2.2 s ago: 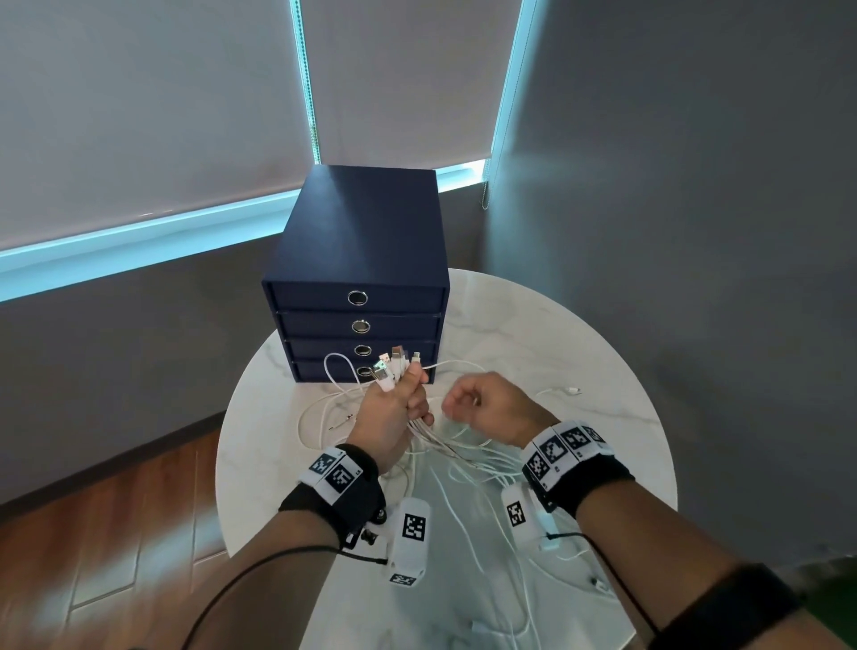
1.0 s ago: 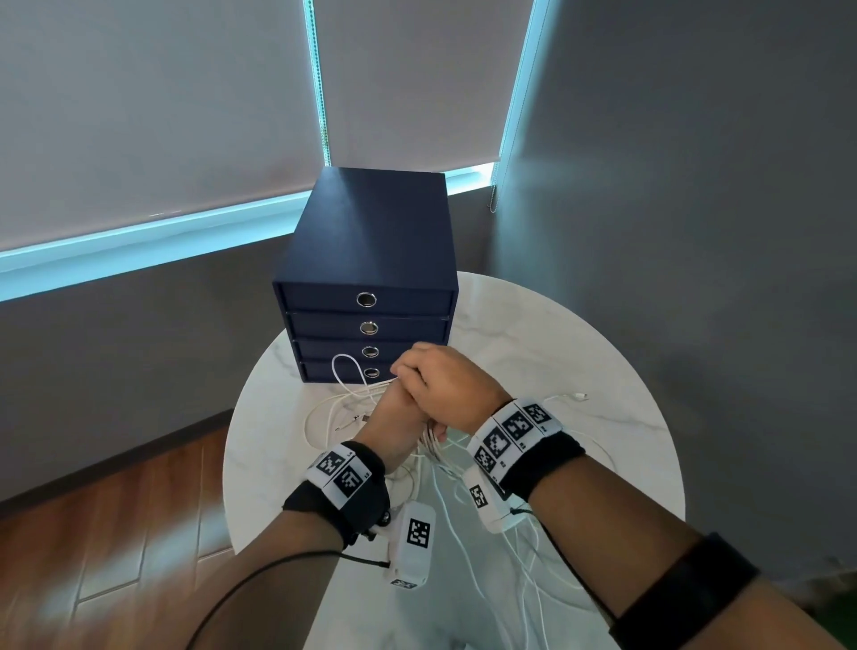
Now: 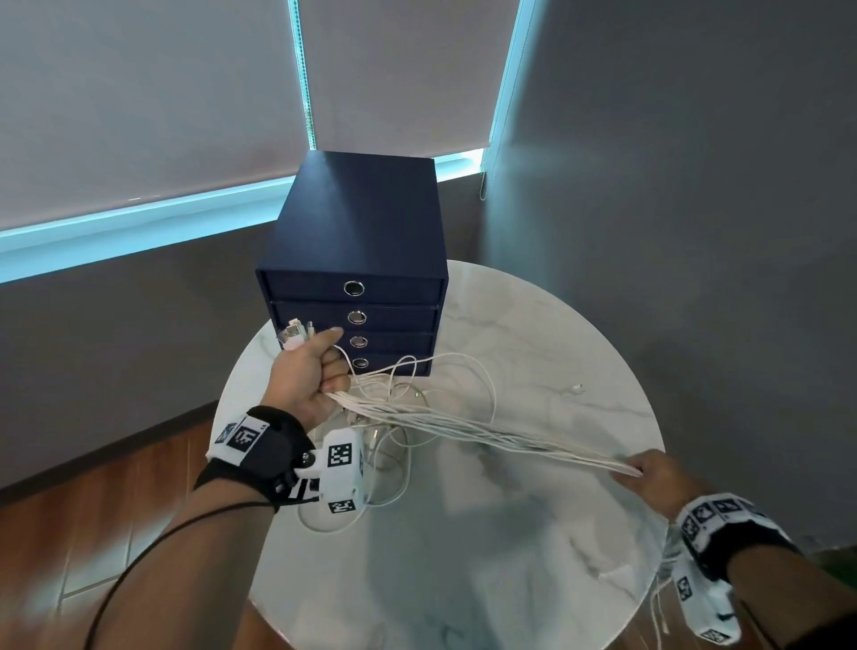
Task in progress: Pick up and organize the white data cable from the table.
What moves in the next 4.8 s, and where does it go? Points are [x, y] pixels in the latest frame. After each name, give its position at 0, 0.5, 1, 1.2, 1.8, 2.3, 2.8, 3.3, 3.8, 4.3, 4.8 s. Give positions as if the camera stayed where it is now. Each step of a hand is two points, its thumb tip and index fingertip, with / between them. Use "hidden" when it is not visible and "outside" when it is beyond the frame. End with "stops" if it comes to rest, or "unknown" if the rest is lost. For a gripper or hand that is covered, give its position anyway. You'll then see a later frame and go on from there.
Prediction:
bundle of white data cables: [435, 423] [435, 484] [388, 466] [387, 464] [426, 481] [447, 468] [441, 483] [447, 478] [437, 450] [438, 448] [455, 446]
left hand: [340, 336]/[320, 347] [364, 389]/[348, 402] [354, 388]/[344, 403] [364, 382]/[364, 393] [372, 385]/[374, 398] [410, 363]/[414, 374] [401, 383]/[405, 390] [431, 378]/[432, 385] [395, 358]/[407, 375] [340, 343]/[347, 370] [340, 328]/[345, 356]
right hand: [609, 472]/[620, 492] [572, 526]/[593, 499] [399, 431]/[399, 434] [399, 427]/[402, 430] [654, 210]/[643, 211] [497, 341]/[498, 310] [532, 288]/[524, 297] [438, 377]/[439, 393] [420, 387]/[414, 399] [504, 444]/[501, 450] [679, 478]/[685, 489]

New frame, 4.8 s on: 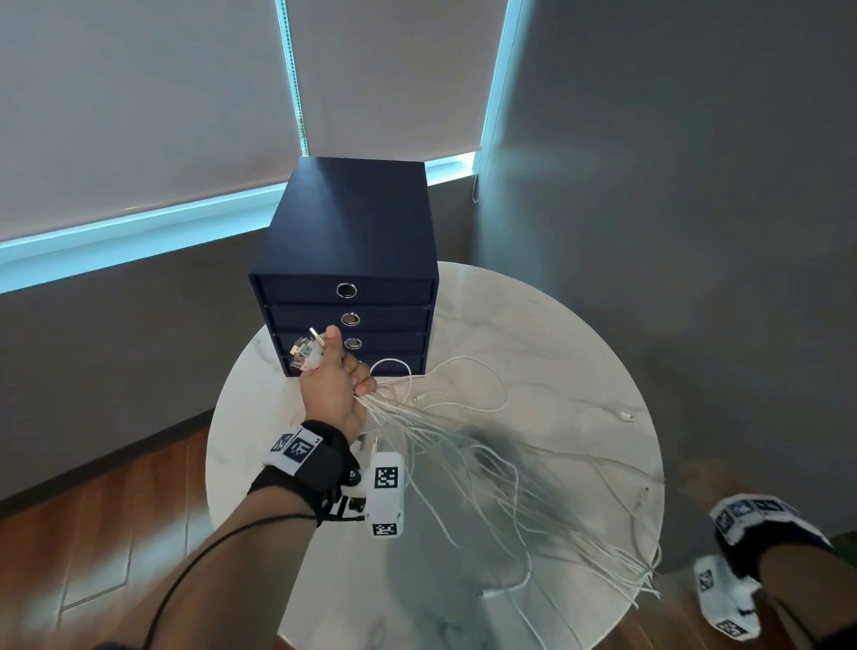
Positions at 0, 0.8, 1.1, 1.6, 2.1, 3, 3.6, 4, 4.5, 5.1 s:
bundle of white data cables: [449, 442] [401, 444] [433, 484] [386, 500] [391, 493] [427, 452] [422, 453] [414, 420] [433, 424] [415, 406]
left hand: [333, 329]/[339, 356] [262, 350]/[260, 381] [337, 393]/[322, 417] [334, 417]/[323, 440] [340, 405]/[328, 427] [401, 360]/[410, 383] [403, 392]/[412, 386] [384, 334]/[373, 351] [372, 317]/[358, 342] [351, 298]/[339, 325]
right hand: [672, 470]/[679, 481] [559, 505]/[571, 514] [597, 492]/[614, 485] [369, 450]/[358, 452] [391, 461]/[390, 455] [411, 356]/[406, 343] [363, 353]/[355, 354] [405, 394]/[402, 412] [496, 386]/[502, 406] [410, 391]/[406, 398]

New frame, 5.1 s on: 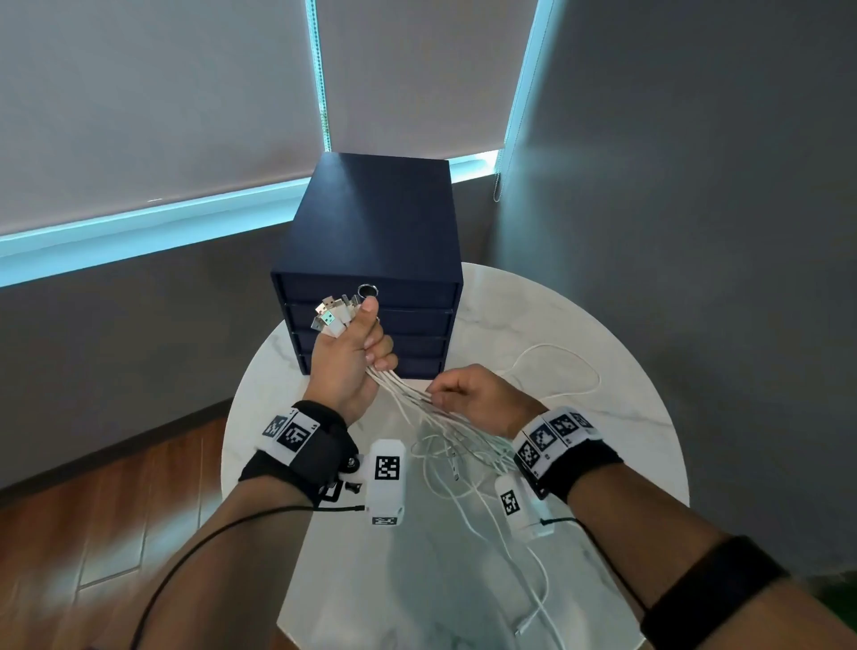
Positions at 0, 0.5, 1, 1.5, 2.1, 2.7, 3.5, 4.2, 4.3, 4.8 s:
bundle of white data cables: [435, 415] [438, 445] [441, 450] [456, 471] [453, 486] [465, 477] [463, 471] [449, 406] [459, 412] [484, 420]
left hand: [373, 303]/[361, 330] [370, 313]/[358, 336] [418, 335]/[414, 348] [416, 357]/[409, 373] [387, 377]/[385, 385] [406, 358]/[404, 365] [388, 350]/[381, 363] [374, 301]/[369, 318] [364, 300]/[358, 320] [348, 313]/[339, 333]
right hand: [429, 399]/[425, 406] [470, 333]/[459, 344] [450, 329]/[431, 317] [476, 361]/[455, 347] [571, 226]/[558, 264] [588, 320]/[617, 310] [684, 390]/[717, 395] [516, 459]/[530, 475] [552, 475]/[568, 494] [688, 481]/[694, 499]

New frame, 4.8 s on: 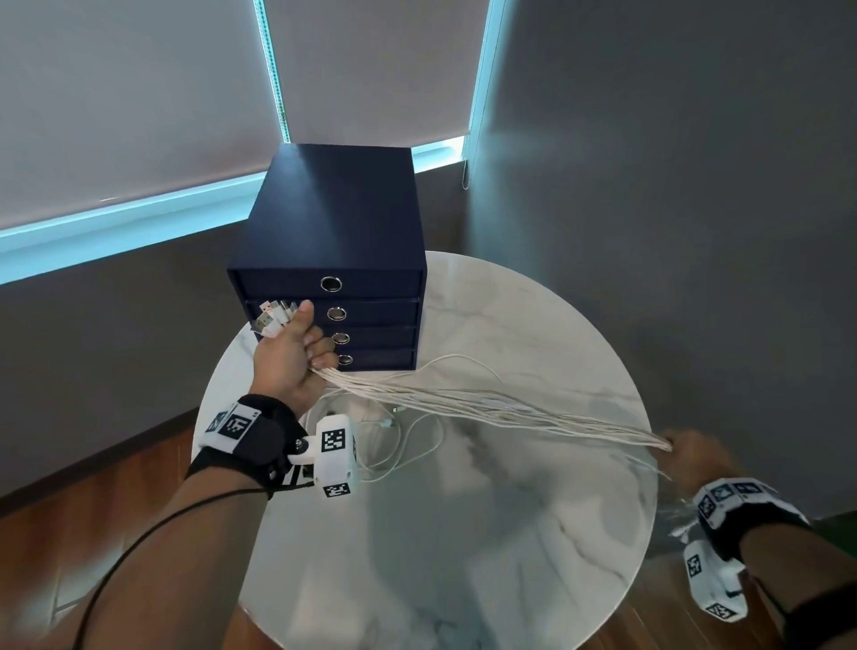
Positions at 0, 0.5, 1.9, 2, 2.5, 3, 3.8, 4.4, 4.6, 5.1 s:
bundle of white data cables: [455, 405] [442, 464] [390, 453] [392, 444] [395, 435] [438, 440] [439, 436] [435, 457] [438, 469] [430, 425]
left hand: [311, 306]/[301, 327] [347, 361]/[331, 378] [333, 379]/[349, 384] [326, 377]/[353, 378] [323, 370]/[331, 374] [318, 361]/[325, 366] [364, 320]/[363, 326] [400, 345]/[400, 360] [386, 378]/[383, 394] [387, 330]/[386, 340]
right hand: [654, 450]/[659, 466] [583, 498]/[600, 479] [370, 383]/[360, 375] [374, 394]/[363, 390] [410, 425]/[407, 423] [649, 395]/[651, 404] [506, 292]/[506, 313] [468, 264]/[459, 247] [581, 177]/[592, 151] [419, 368]/[413, 357]

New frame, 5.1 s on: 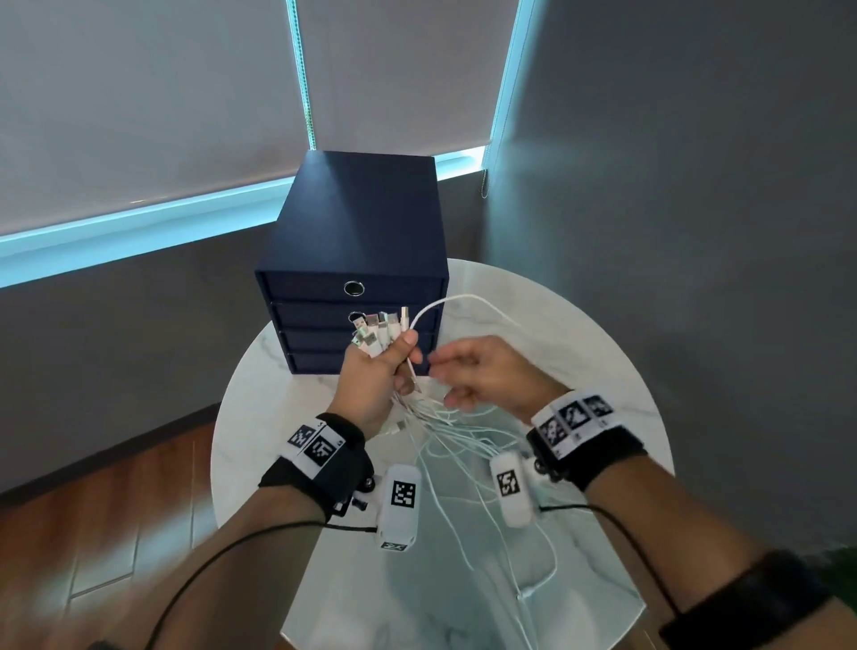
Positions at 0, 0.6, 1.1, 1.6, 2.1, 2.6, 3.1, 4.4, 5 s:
bundle of white data cables: [449, 432] [466, 452] [490, 414] [453, 382] [492, 431] [462, 469] [406, 464] [391, 436] [436, 470]
left hand: [410, 335]/[409, 346] [376, 354]/[379, 361] [425, 294]/[421, 308] [377, 268]/[378, 279] [374, 325]/[370, 335] [394, 376]/[391, 390] [392, 402]/[400, 396] [389, 403]/[391, 411] [338, 389]/[323, 415]
right hand: [439, 374]/[434, 363] [746, 220]/[739, 215] [641, 327]/[650, 337] [524, 461]/[539, 474] [682, 484]/[704, 511] [541, 467]/[541, 440] [340, 381]/[347, 363] [374, 444]/[377, 442] [549, 491]/[561, 496]

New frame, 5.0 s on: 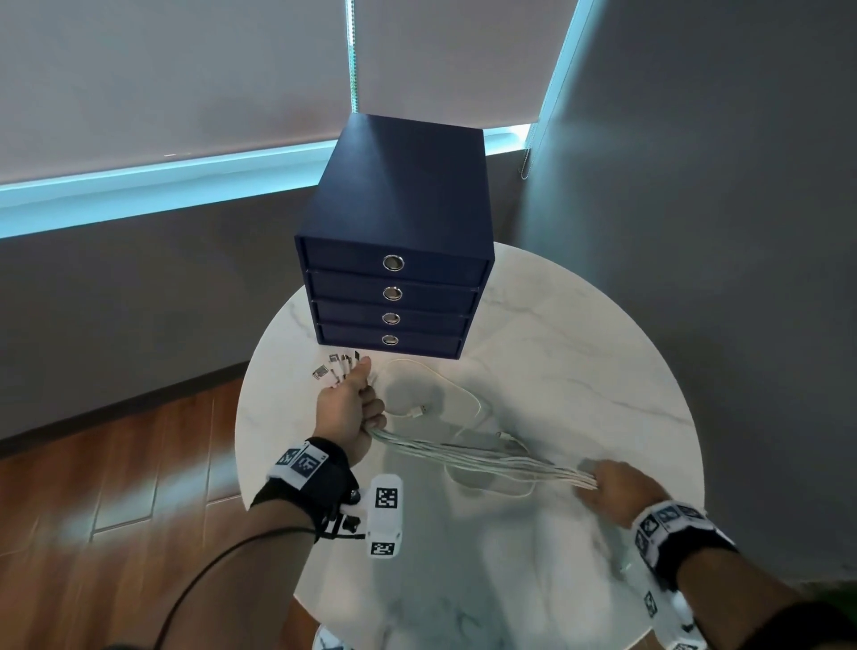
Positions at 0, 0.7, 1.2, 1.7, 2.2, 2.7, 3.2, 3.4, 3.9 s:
bundle of white data cables: [462, 457] [403, 470] [435, 453] [454, 436] [450, 449] [442, 411] [500, 438] [499, 446] [421, 404]
left hand: [369, 365]/[353, 390] [360, 384]/[355, 405] [384, 369]/[392, 382] [450, 355]/[455, 375] [451, 401]/[461, 391] [385, 322]/[382, 334] [366, 332]/[360, 346] [386, 334]/[380, 354] [416, 334]/[412, 344]
right hand: [574, 490]/[586, 496] [415, 418]/[399, 409] [418, 412]/[416, 413] [437, 320]/[429, 313] [416, 333]/[414, 351] [506, 467]/[520, 478] [683, 513]/[684, 511] [653, 518]/[669, 523] [403, 414]/[415, 416]

